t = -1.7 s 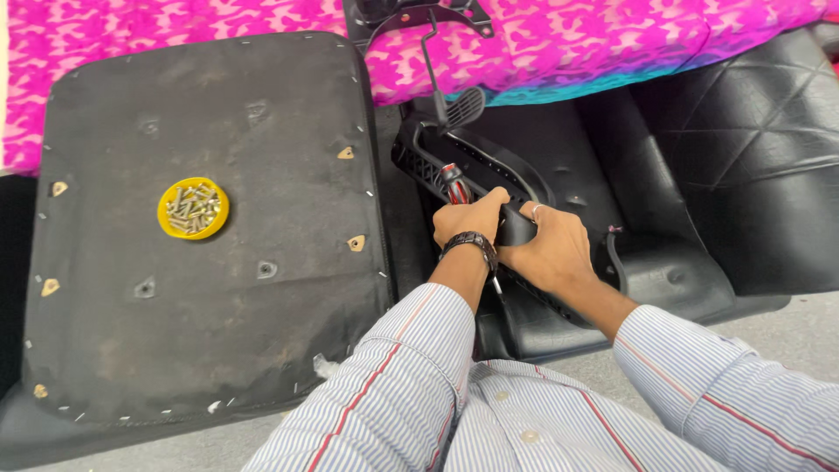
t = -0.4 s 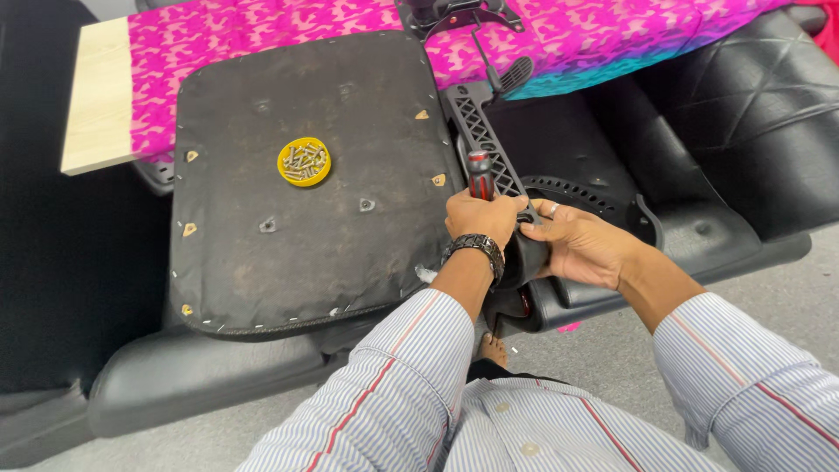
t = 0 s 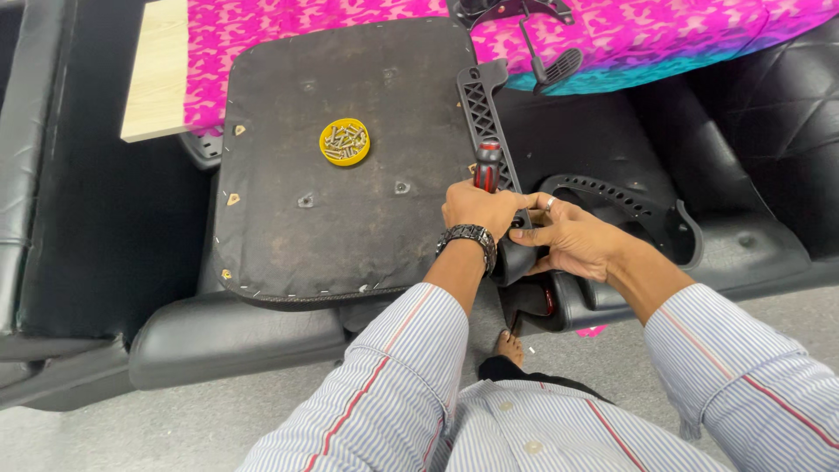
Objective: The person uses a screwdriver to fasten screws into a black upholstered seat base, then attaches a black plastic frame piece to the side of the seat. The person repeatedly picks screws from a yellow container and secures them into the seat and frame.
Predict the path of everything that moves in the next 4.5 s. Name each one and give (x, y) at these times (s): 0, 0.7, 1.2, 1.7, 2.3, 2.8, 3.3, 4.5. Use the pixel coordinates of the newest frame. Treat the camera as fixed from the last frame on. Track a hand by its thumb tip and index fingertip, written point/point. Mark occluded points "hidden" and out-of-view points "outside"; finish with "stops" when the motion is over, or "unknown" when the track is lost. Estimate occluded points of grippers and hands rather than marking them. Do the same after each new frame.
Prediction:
red and black screwdriver: (486, 177) (467, 180) (464, 180) (461, 179) (447, 198) (455, 195) (453, 190) (458, 182)
black plastic armrest frame: (493, 157) (483, 157) (489, 154) (490, 155) (484, 167) (484, 173) (484, 171) (481, 164)
left hand: (527, 199)/(501, 203) (500, 199)/(489, 202) (494, 199)/(485, 200) (478, 200)/(479, 200) (477, 218)/(468, 221) (477, 216)/(460, 218) (480, 211)/(459, 213) (479, 197)/(465, 202)
right hand: (511, 234)/(506, 211) (499, 235)/(498, 215) (506, 236)/(504, 220) (500, 242)/(503, 224) (499, 263)/(515, 236) (498, 207)/(503, 183) (492, 227)/(520, 181) (482, 305)/(514, 193)

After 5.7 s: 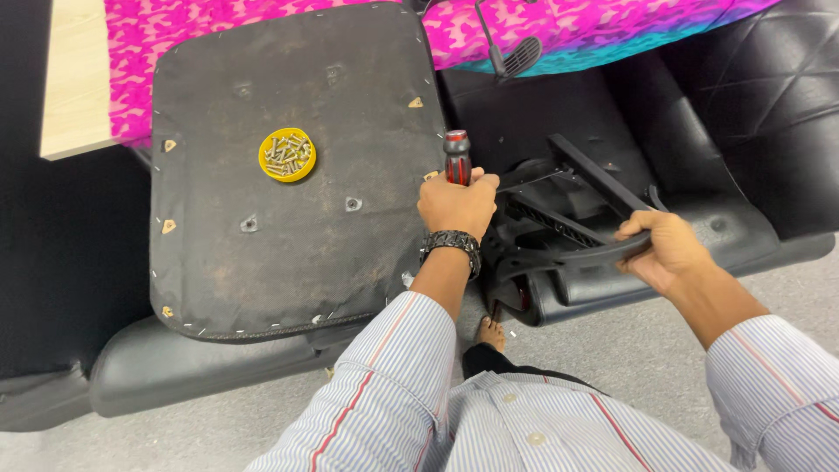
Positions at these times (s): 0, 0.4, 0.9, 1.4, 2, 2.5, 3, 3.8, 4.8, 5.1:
red and black screwdriver: (459, 169) (464, 163) (485, 150) (487, 149) (488, 158) (468, 176) (482, 212) (484, 232) (466, 246) (468, 241)
black plastic armrest frame: (570, 229) (604, 184) (629, 174) (568, 162) stops
left hand: (486, 182)/(478, 180) (493, 172)/(486, 177) (514, 159)/(510, 167) (516, 158)/(508, 167) (492, 184)/(485, 180) (425, 264)/(421, 232) (447, 280)/(445, 252) (444, 271)/(444, 264) (442, 270)/(442, 262) (455, 327)/(447, 253)
right hand: (620, 225)/(624, 211) (639, 214)/(627, 217) (678, 225)/(684, 227) (618, 232)/(623, 231) (487, 157)/(480, 161) (462, 184)/(480, 150) (467, 217)/(496, 176) (471, 239)/(504, 199) (451, 256)/(469, 202) (458, 250)/(470, 197)

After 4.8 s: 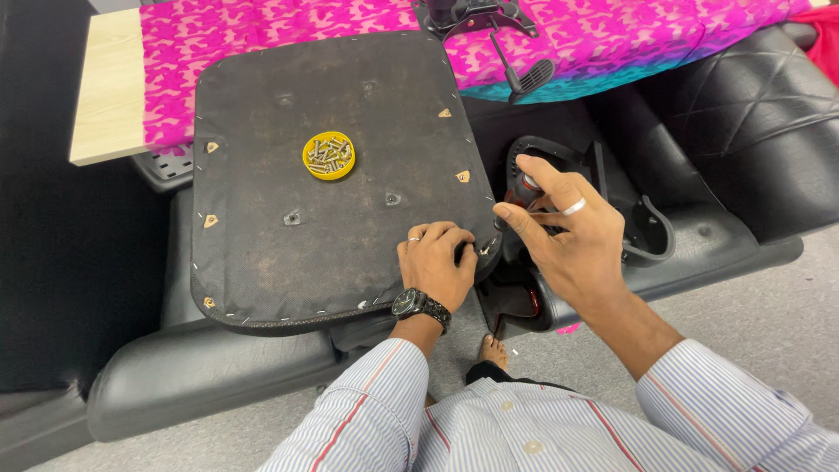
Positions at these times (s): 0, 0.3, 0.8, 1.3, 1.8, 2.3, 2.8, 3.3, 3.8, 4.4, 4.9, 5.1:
left hand: (472, 248)/(470, 241) (485, 301)/(477, 232) (448, 278)/(465, 214) (462, 276)/(460, 214) (459, 278)/(460, 213) (460, 275)/(460, 211) (463, 274)/(463, 211) (467, 268)/(462, 211) (456, 274)/(460, 211) stops
right hand: (502, 209)/(522, 156) (508, 203)/(523, 152) (499, 203)/(522, 153) (510, 199)/(525, 152) (517, 194)/(545, 150) (494, 201)/(504, 157) (494, 187)/(509, 145) (496, 186)/(509, 143) (498, 192)/(508, 151) (496, 189)/(509, 149) (506, 189)/(510, 150) (505, 192)/(520, 159)

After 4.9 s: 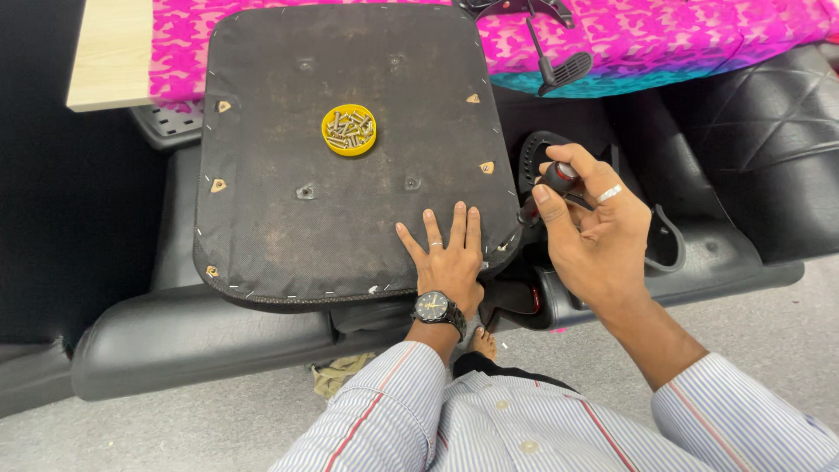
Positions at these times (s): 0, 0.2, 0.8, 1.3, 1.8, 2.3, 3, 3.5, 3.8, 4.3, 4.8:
red and black screwdriver: (543, 193) (544, 200) (552, 206) (547, 201) (538, 198) (548, 183) (556, 179) (551, 181) (548, 193) stops
left hand: (462, 273)/(472, 208) (459, 274)/(472, 209) (460, 275)/(469, 210) (455, 275)/(469, 210) (457, 273)/(469, 211) (455, 277)/(466, 209) (455, 279)/(468, 205) (518, 238)/(494, 213) (506, 244)/(496, 236) (496, 246)/(487, 239) (490, 249)/(485, 245)
right hand: (537, 189)/(546, 149) (535, 192)/(556, 159) (548, 202)/(565, 162) (545, 198)/(560, 150) (536, 201)/(550, 149) (547, 183)/(565, 129) (550, 177)/(555, 129) (550, 176)/(551, 126) (535, 191)/(546, 146) (545, 191)/(561, 143) (546, 189)/(559, 141)

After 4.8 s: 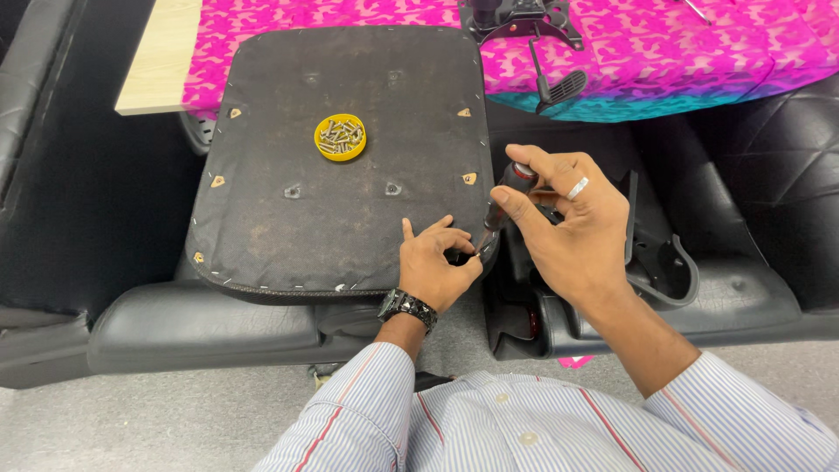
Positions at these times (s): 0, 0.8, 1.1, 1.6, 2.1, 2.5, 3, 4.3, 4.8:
right hand: (500, 195)/(509, 148) (518, 191)/(527, 143) (503, 194)/(522, 147) (497, 190)/(514, 145) (498, 193)/(519, 151) (506, 191)/(523, 143) (496, 193)/(501, 147) (507, 202)/(521, 153) (510, 204)/(522, 155)

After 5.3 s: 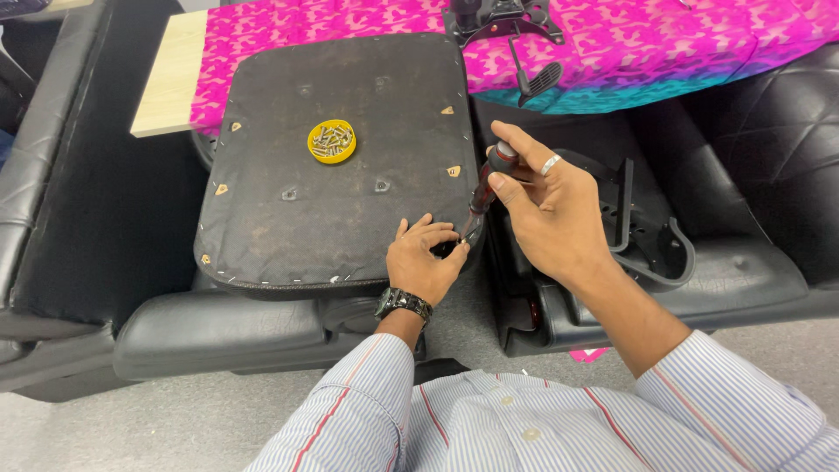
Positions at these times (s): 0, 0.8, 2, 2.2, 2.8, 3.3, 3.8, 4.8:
red and black screwdriver: (486, 185) (479, 186) (465, 173) (461, 179) (468, 169) stops
right hand: (492, 180)/(493, 126) (471, 183)/(477, 141) (455, 170)/(464, 120) (444, 171)/(457, 130) (457, 162)/(472, 115) (448, 170)/(455, 125) (456, 166)/(462, 118) (451, 168)/(458, 124)

